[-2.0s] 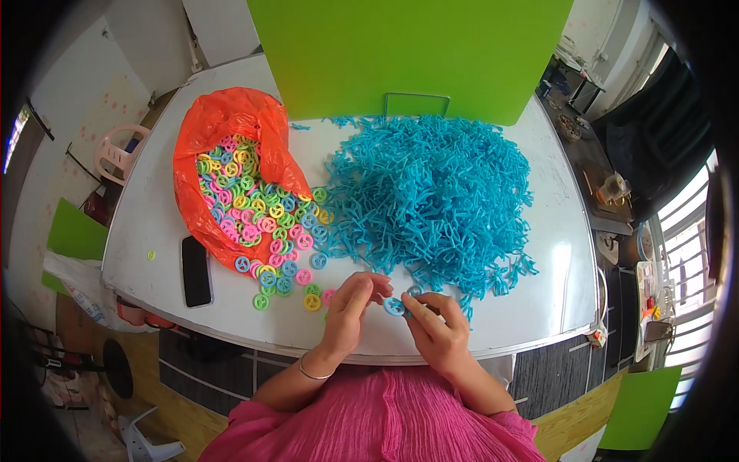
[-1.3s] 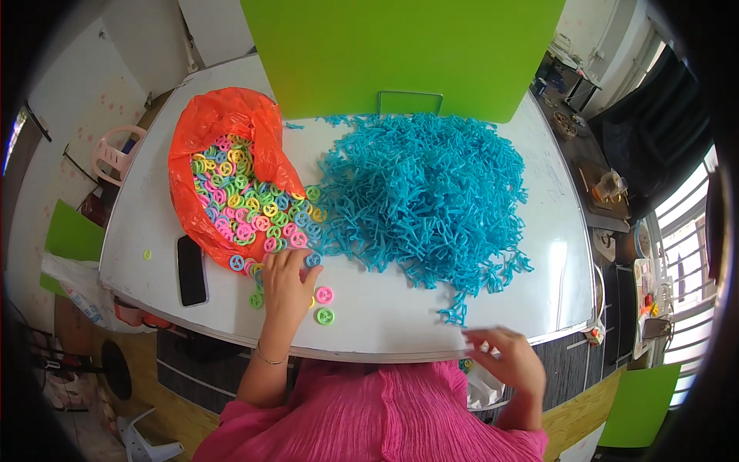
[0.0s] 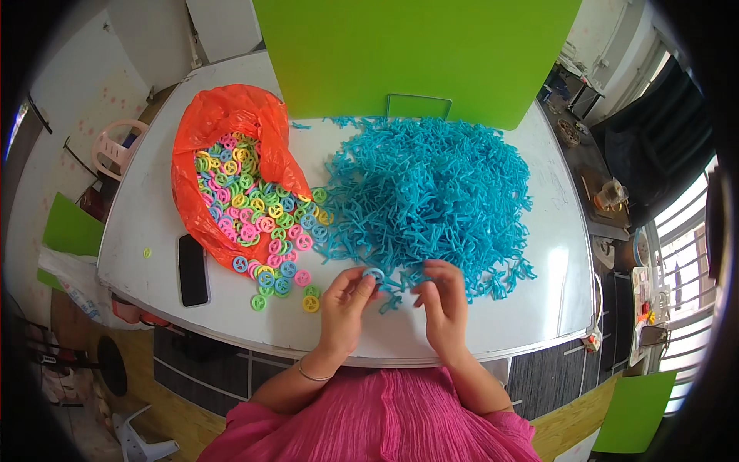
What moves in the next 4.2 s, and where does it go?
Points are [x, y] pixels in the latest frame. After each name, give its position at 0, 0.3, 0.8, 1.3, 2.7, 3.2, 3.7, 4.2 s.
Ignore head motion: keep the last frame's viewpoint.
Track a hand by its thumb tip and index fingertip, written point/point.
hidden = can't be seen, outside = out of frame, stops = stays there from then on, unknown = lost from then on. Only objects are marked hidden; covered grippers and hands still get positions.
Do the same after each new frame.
blue plastic wheel: [373, 276] [377, 280] [387, 286] [379, 296] hidden [410, 332] [416, 325] [401, 317]
teal plastic frame: [411, 278] [394, 288] [394, 291] [387, 297] [394, 315] [414, 311] [410, 302] [401, 304]
left hand: [371, 281]/[373, 272] [368, 281]/[372, 271] [380, 291]/[385, 283] [372, 295]/[378, 290] [380, 303]/[391, 308] [319, 239]/[320, 226] [377, 287]/[384, 293] [374, 291]/[378, 312]
right hand: [421, 289]/[425, 275] [402, 296]/[397, 277] [397, 298]/[400, 284] [385, 308]/[390, 291] [404, 338]/[389, 332] [409, 309]/[403, 296] [412, 287]/[408, 289] [401, 302]/[402, 297]

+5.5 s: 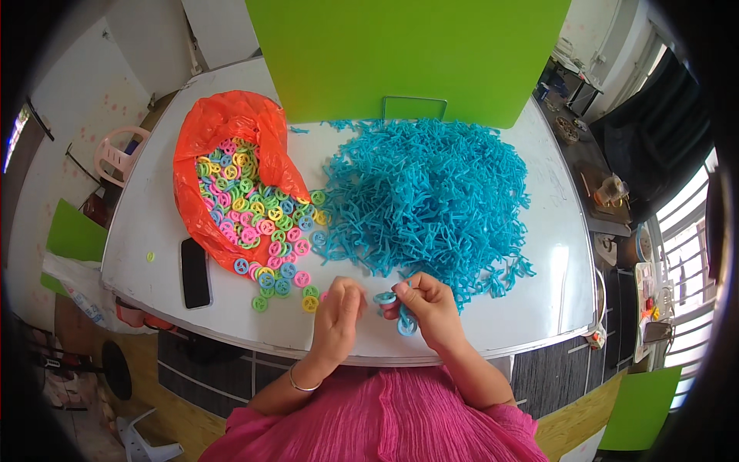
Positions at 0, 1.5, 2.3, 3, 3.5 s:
yellow plastic wheel: [309, 304] [323, 287] [353, 300] [391, 306] [386, 314]
left hand: [359, 291]/[365, 292] [324, 293]/[317, 283] [340, 294]/[347, 290] [381, 292]/[395, 296] [379, 302]/[390, 306]
right hand: [401, 287]/[397, 293] [492, 387]/[488, 373] [401, 319]/[399, 296] [408, 299]/[393, 301] [392, 306]/[386, 305]

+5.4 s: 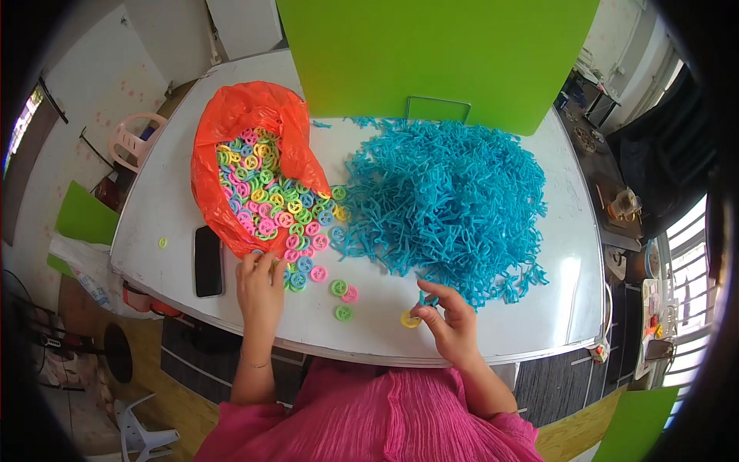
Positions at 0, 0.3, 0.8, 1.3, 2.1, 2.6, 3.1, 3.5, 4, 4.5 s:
teal plastic frame: [425, 301] [417, 300] [415, 298] [413, 296] [402, 301] [406, 301] hidden hidden hidden hidden
yellow plastic wheel: hidden hidden hidden [352, 269] [394, 295] [396, 293] hidden hidden hidden hidden
bunch of colorful plastic wheels: [257, 185] [257, 185] [257, 185] [257, 185] [257, 185] [257, 185] [254, 180] [267, 193] [313, 233] [309, 235]
left hand: [286, 266]/[282, 253] [328, 275]/[322, 266] [333, 275]/[319, 266] [346, 271]/[343, 266] [383, 289]/[394, 282] [381, 281]/[391, 266] [264, 172]/[252, 155] [289, 188]/[275, 175] [346, 238]/[336, 218] [270, 233]/[265, 216]

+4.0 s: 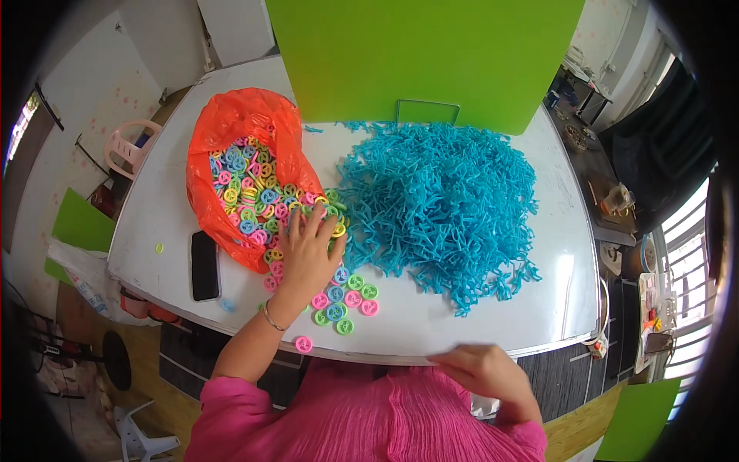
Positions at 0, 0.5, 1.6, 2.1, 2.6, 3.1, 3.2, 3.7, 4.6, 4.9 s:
teal plastic frame: hidden hidden [415, 239] [398, 280] [422, 321] [419, 306] [418, 306] [416, 307] [407, 308] [408, 313]
yellow plastic wheel: hidden hidden hidden hidden hidden [340, 261] [340, 261] [388, 301] [393, 315] [395, 317]
left hand: [341, 239]/[332, 219] [267, 234]/[262, 217] [346, 295]/[333, 265] [390, 302]/[385, 286] [369, 310]/[360, 296] [340, 268]/[333, 258] [339, 266]/[332, 258] [377, 287]/[390, 303] [383, 298]/[395, 317] [383, 302]/[394, 319]
right hand: [442, 371]/[433, 356] [319, 362]/[301, 338] [433, 242]/[430, 230] [418, 287]/[418, 264] [414, 330]/[414, 320] [419, 309]/[414, 299] [419, 309]/[413, 300] [416, 307]/[409, 304] [403, 310]/[400, 303] [406, 310]/[401, 303]

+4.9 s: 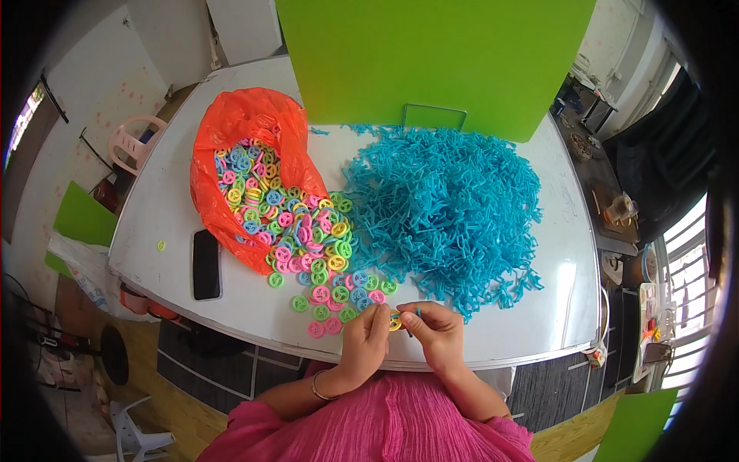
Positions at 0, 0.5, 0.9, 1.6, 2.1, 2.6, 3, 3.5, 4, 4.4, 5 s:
teal plastic frame: [408, 319] [412, 322] [401, 310] [392, 321] [399, 325] [409, 311] [406, 303] [399, 310] [400, 309] [403, 311] [396, 309]
yellow plastic wheel: [394, 322] [399, 312] [382, 304] [397, 302] [401, 314] [406, 327] [399, 327] [396, 325] [393, 324] [397, 330] hidden
yellow plastic wheel: [336, 263] [336, 263] [336, 263] [336, 263] [336, 263] [337, 262] [391, 307] [387, 305] [392, 307] [393, 302] [386, 304]
left hand: [383, 307]/[393, 324] [387, 308]/[387, 321] [389, 312]/[389, 304] [382, 304]/[386, 295] [391, 318]/[389, 310] [344, 270]/[334, 267] [381, 305]/[383, 298] [376, 307]/[378, 300] [379, 306]/[381, 301] [382, 302]/[385, 297] [377, 306]/[378, 299]
right hand: [405, 315]/[401, 308] [414, 304]/[401, 301] [423, 315]/[420, 295] [407, 326]/[399, 314] [404, 326]/[408, 304] [403, 319]/[405, 305] [408, 308]/[404, 293] [391, 318]/[395, 295] stops

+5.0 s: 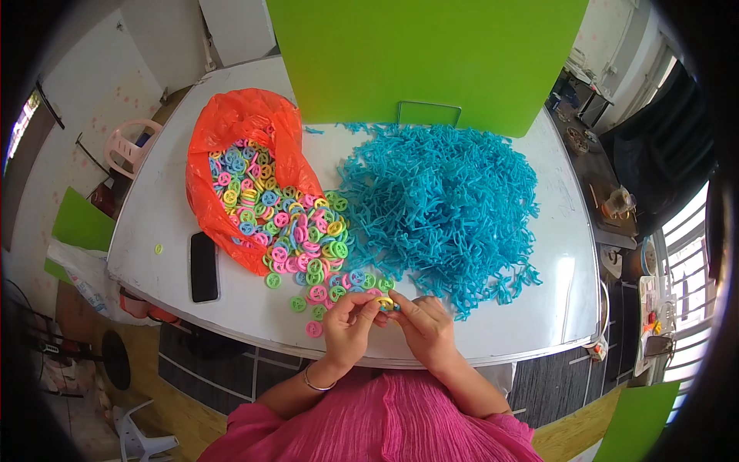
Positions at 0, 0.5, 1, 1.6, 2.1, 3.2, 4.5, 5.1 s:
teal plastic frame: [395, 307] [397, 308] [415, 322] hidden hidden hidden hidden hidden
yellow plastic wheel: [385, 303] [388, 301] [402, 314] hidden hidden hidden hidden hidden
green plastic wheel: hidden hidden hidden [314, 264] [365, 275] [399, 290] [390, 304] [391, 304]
teal plastic frame: hidden hidden hidden hidden hidden [404, 297] [402, 306] [399, 316]
left hand: [375, 305]/[376, 298] [375, 300]/[383, 291] [379, 307]/[386, 289] [313, 270]/[308, 259] [356, 283]/[358, 274] [389, 291]/[390, 290] [376, 296]/[381, 312] [381, 296]/[387, 313]
right hand: [393, 315]/[395, 292] [399, 315]/[397, 294] [420, 326]/[421, 309] [480, 392]/[481, 369] [416, 248]/[419, 237] [396, 307]/[404, 278] [404, 305]/[406, 302] [397, 317]/[402, 313]

